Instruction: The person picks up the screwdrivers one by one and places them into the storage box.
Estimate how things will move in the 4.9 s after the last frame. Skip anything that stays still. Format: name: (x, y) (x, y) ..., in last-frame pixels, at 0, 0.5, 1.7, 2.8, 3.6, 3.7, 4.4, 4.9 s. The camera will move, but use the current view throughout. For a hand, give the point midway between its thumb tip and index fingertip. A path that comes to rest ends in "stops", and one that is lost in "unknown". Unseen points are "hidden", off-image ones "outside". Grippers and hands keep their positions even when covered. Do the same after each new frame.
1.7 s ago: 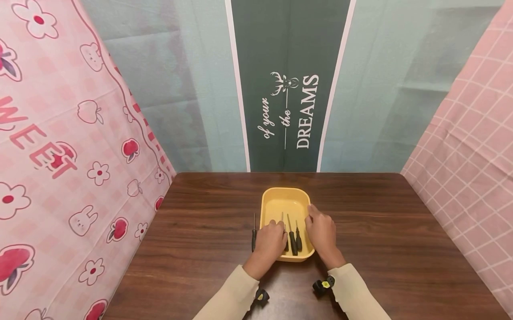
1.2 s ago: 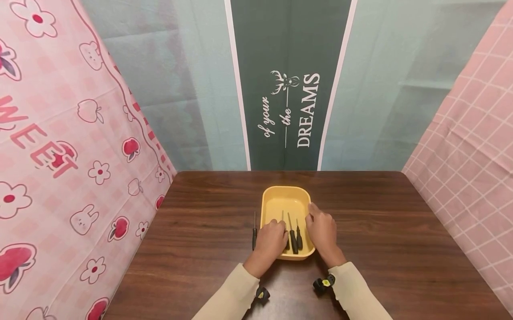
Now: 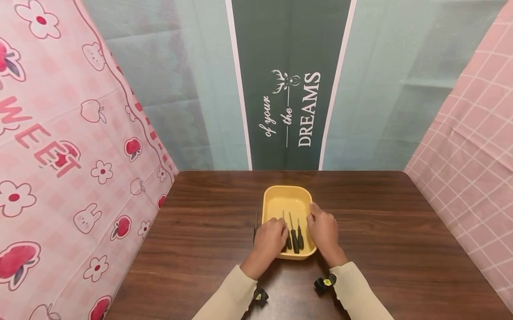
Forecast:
left hand: (291, 232) (290, 228) (283, 226) (278, 224) (271, 222) (270, 222) (264, 224) (261, 227)

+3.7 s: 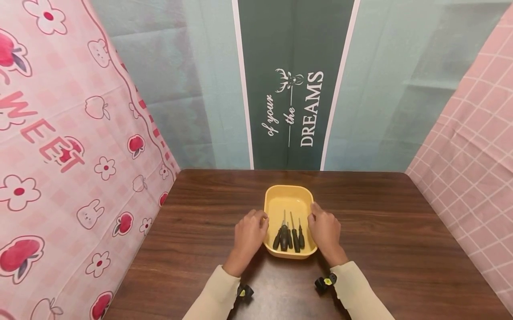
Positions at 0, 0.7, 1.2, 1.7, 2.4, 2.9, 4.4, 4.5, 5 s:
left hand: (272, 221) (266, 223) (263, 226) (260, 229) (260, 234) (260, 236) (260, 238) stops

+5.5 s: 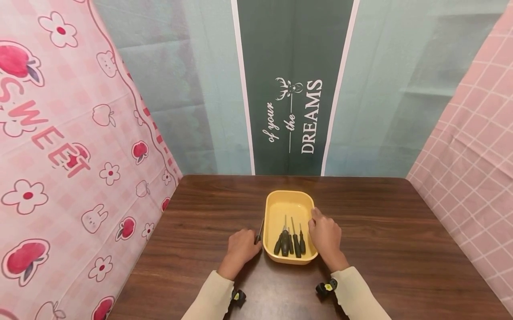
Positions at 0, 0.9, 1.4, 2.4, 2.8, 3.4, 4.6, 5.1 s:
slim black-handled screwdriver: (259, 236) (256, 237) (254, 236) (253, 234) (253, 232) (253, 229) (255, 228) (259, 226)
left hand: (261, 247) (259, 246) (258, 245) (256, 243) (256, 240) (256, 238) (258, 237) (262, 233)

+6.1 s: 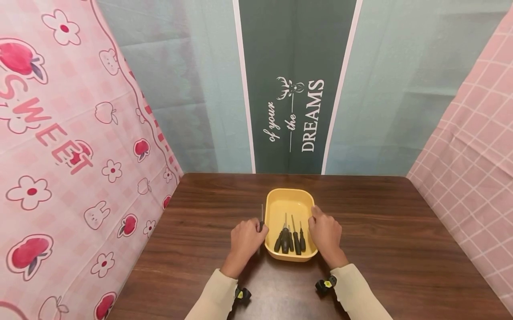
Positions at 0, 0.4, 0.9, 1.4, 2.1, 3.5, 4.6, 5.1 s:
slim black-handled screwdriver: (261, 224) (263, 224) (264, 224) (266, 224) (269, 223) (273, 220) (278, 219) (279, 220)
left hand: (264, 233) (265, 233) (267, 233) (270, 233) (272, 232) (277, 230) (282, 229) (283, 230)

